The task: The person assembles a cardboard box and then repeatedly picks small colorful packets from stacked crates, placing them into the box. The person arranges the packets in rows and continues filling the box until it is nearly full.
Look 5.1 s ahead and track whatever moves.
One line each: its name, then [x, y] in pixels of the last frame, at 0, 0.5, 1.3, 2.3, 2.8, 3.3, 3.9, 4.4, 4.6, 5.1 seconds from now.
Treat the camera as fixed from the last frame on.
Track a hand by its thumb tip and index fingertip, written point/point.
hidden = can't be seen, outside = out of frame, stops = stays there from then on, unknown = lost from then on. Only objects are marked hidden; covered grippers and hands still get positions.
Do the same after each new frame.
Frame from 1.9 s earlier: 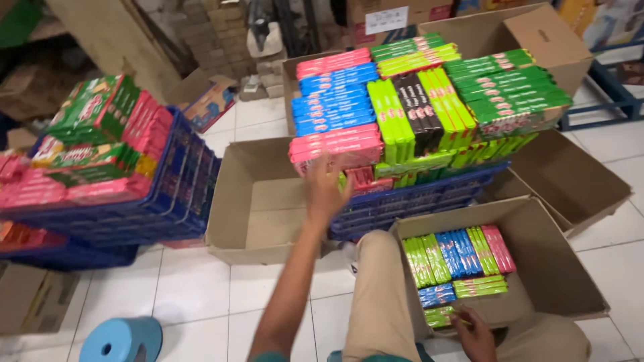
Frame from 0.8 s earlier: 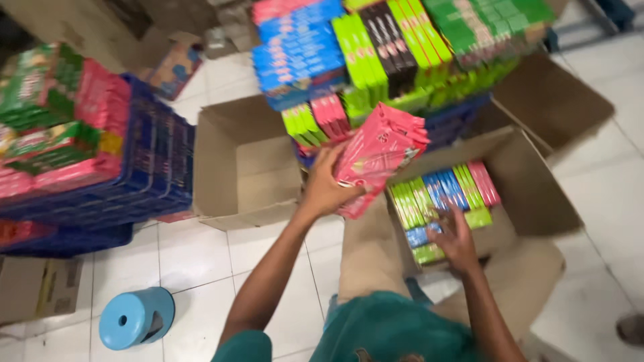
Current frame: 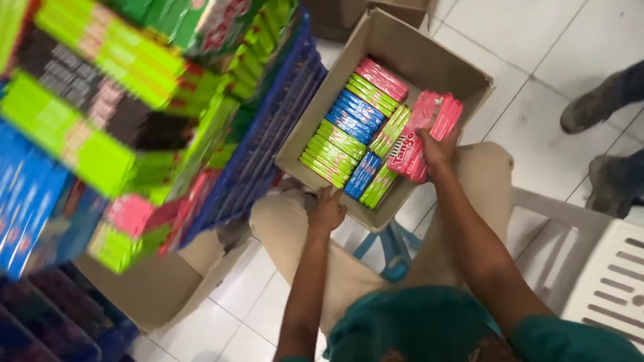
bunch of pink wafer packets: [425, 134] [434, 110] [423, 119] [413, 133] stops
bunch of blue wafer packets: [38, 216] [38, 216] [38, 216] [38, 216] [38, 216] [38, 216] [38, 216] [110, 278] [214, 291] [395, 144]
left hand: [349, 209]/[344, 190] [363, 213]/[351, 199] [366, 225]/[353, 209] [373, 215]/[361, 198] [377, 210]/[367, 196] [211, 238]/[218, 245] [126, 202]/[58, 188] [154, 281]/[77, 286] [248, 308]/[178, 286] [364, 183]/[345, 156]
right hand: [415, 130]/[449, 122] [424, 115]/[453, 108] [403, 126]/[423, 116] [378, 156]/[398, 146] [381, 178]/[381, 162] [382, 224]/[371, 208] [373, 220]/[368, 194] [385, 232]/[382, 209] [371, 261]/[364, 222] [389, 170]/[413, 134]

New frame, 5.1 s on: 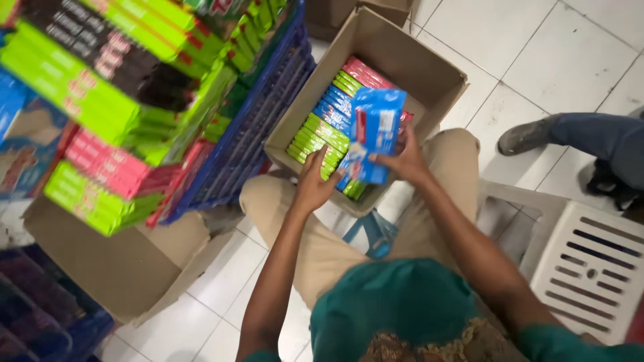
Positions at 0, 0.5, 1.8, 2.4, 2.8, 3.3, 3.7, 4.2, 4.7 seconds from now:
bunch of blue wafer packets: [375, 135] [402, 68] [390, 83] [404, 80] [402, 67] [404, 86] [402, 88] stops
left hand: [345, 174]/[327, 148] [325, 189]/[319, 188] [319, 202]/[310, 194] [314, 198]/[307, 190] [318, 197]/[311, 188] [317, 200]/[312, 196] [319, 204]/[313, 199] [318, 203]/[312, 196] [324, 198]/[316, 176]
right hand: [369, 161]/[392, 129] [398, 89]/[414, 67] [387, 92]/[394, 73] [384, 87]/[393, 66] [389, 79]/[404, 50] [389, 95]/[408, 76] [387, 99]/[400, 73] [392, 90]/[402, 90] [369, 153]/[369, 146]

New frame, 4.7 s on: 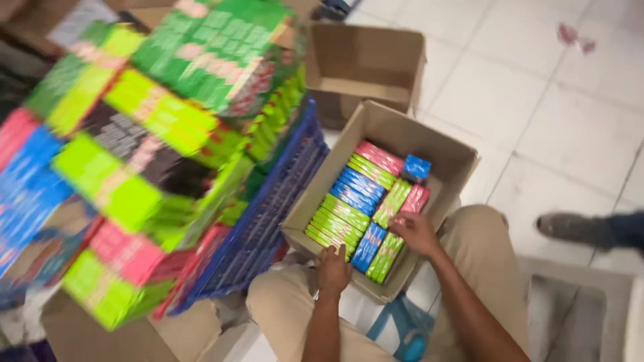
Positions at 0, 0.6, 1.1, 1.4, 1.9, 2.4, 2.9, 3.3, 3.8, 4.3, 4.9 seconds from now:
bunch of blue wafer packets: [35, 231] [35, 231] [35, 231] [46, 240] [19, 310] [311, 318] [413, 208] [439, 174] [448, 192] [445, 186] [440, 191]
left hand: [352, 267]/[345, 248] [145, 254]/[128, 245] [109, 245]/[49, 228] [104, 241]/[37, 228] [55, 316]/[4, 304] [309, 355]/[279, 284] [366, 250]/[347, 227] [344, 289]/[336, 277] [347, 293]/[337, 279] [346, 298]/[338, 281] [351, 286]/[345, 274]
right hand: [389, 225]/[388, 219] [378, 303]/[375, 290] [372, 283]/[368, 270] [371, 287]/[366, 277] [362, 305]/[357, 291] [351, 336]/[312, 229] [430, 216]/[422, 175] [428, 181]/[440, 161] [436, 196]/[434, 173] [411, 187]/[423, 167] [397, 194]/[403, 180]

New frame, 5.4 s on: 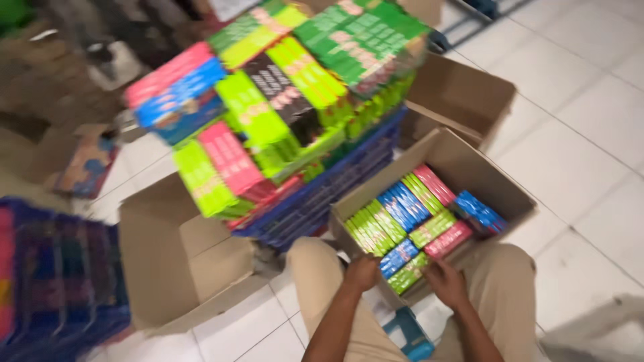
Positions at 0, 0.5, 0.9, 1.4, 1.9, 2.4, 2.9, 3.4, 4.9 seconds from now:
bunch of lime green wafer packets: [254, 119] [254, 119] [255, 123] [259, 174] [405, 249] [423, 227] [415, 271] [417, 276] [423, 282]
left hand: [380, 272]/[383, 267] [288, 175]/[285, 167] [272, 111]/[265, 117] [260, 185]/[233, 173] [408, 275]/[374, 238] [394, 291]/[389, 267] [392, 289]/[391, 276] [393, 288]/[391, 264] [305, 165]/[298, 138]
right hand: [422, 269]/[427, 263] [422, 283]/[421, 272] [421, 287]/[419, 274] [449, 284]/[451, 274] [420, 258]/[413, 234] [421, 242]/[429, 216] [408, 273]/[397, 268] [413, 287]/[402, 278] [402, 320]/[402, 295]

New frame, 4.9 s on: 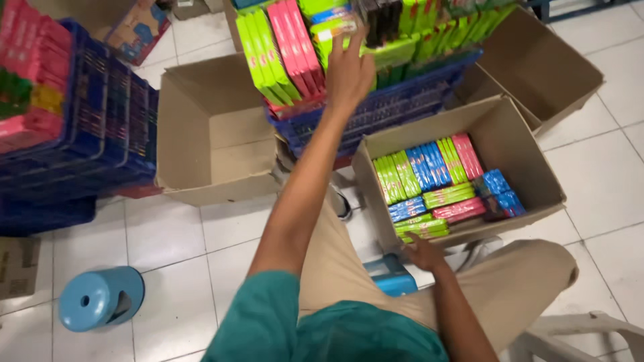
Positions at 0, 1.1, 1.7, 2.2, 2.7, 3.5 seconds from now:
bunch of black wafer packets: [378, 18] [344, 40] [419, 180] [428, 189] [408, 221] [409, 216]
left hand: [367, 53]/[369, 21] [331, 62]/[313, 24] [406, 208]/[391, 160] [389, 215]/[398, 199] [385, 219]/[388, 207] [393, 217]/[393, 199]
right hand: [397, 247]/[403, 229] [388, 259]/[390, 259] [434, 193]/[433, 176] [436, 203]/[440, 181] [409, 217]/[398, 204] [404, 215]/[406, 206]

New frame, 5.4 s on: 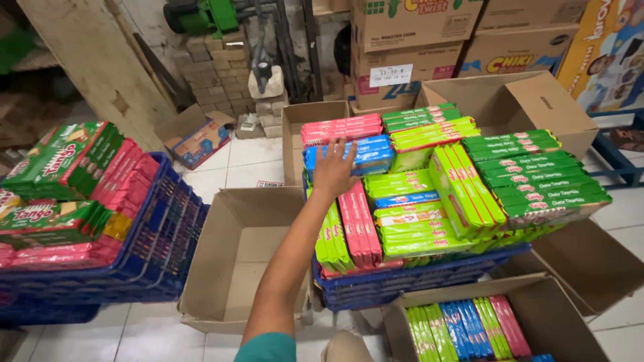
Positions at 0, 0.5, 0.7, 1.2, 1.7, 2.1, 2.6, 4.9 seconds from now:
bunch of blue wafer packets: [350, 157] [353, 161] [355, 170] [461, 334] outside outside outside hidden
left hand: [357, 184]/[357, 145] [356, 183]/[356, 144] [358, 198]/[352, 157] outside/[410, 313] outside outside outside [346, 153]/[339, 116]

